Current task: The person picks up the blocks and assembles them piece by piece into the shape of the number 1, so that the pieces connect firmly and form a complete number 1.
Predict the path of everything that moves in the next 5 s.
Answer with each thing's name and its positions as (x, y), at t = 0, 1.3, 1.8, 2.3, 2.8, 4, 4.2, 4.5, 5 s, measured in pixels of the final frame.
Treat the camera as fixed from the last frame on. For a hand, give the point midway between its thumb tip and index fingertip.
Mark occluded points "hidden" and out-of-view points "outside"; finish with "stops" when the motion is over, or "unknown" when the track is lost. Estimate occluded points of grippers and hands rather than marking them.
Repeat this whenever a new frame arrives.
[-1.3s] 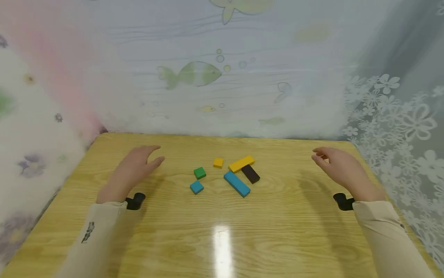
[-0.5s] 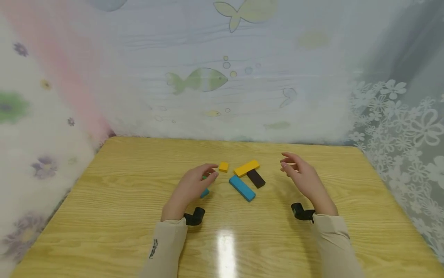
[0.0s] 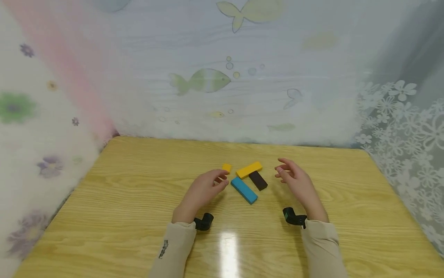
long blue block: (244, 190) (245, 190) (247, 193) (247, 196) (245, 197) (246, 204) stops
dark brown block: (258, 181) (257, 180) (257, 181) (255, 181) (255, 182) (253, 186) (253, 186) (251, 187) (246, 189)
left hand: (227, 178) (240, 189) (240, 190) (239, 193) (237, 198) (237, 206) stops
right hand: (276, 164) (256, 180) (254, 179) (252, 179) (252, 180) (250, 183) (250, 183) (248, 183) (243, 186)

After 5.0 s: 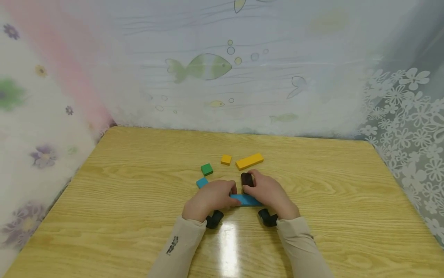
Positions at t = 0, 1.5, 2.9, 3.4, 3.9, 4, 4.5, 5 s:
right hand: (244, 179) (241, 181) (259, 158) (250, 160) (256, 167) (256, 167) (249, 164) (250, 160)

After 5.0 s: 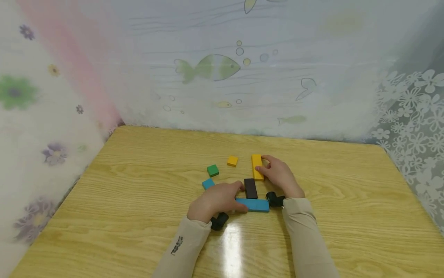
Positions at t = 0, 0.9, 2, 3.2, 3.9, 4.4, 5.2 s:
right hand: (257, 162) (253, 161) (251, 162) (251, 162) (251, 162) (254, 159) (239, 155)

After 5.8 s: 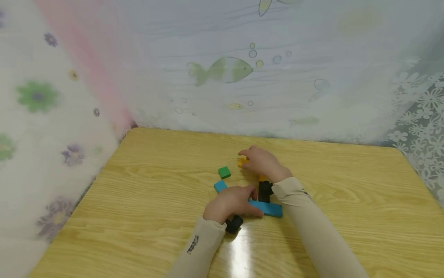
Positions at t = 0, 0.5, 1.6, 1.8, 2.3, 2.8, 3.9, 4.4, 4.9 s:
small yellow square block: (242, 161) (241, 162) (253, 148) (261, 148) (271, 150) (269, 152) (266, 153) stops
right hand: (239, 160) (238, 162) (248, 148) (256, 146) (268, 149) (269, 150) (265, 150) stops

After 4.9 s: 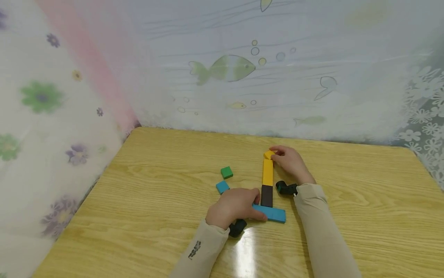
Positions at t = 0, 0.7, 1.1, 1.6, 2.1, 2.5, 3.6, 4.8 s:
left hand: (259, 212) (258, 212) (257, 213) (258, 210) (257, 212) (258, 207) (228, 177) (224, 187)

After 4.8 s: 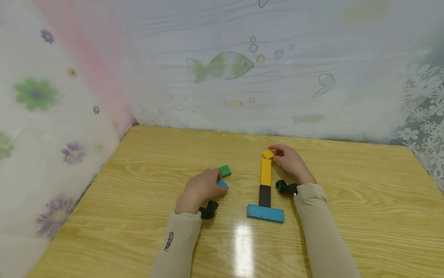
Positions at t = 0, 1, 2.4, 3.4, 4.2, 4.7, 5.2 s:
small blue square block: (222, 185) (235, 174) (253, 162) (255, 158) (255, 156) stops
left hand: (222, 186) (238, 172) (249, 165) (255, 165) stops

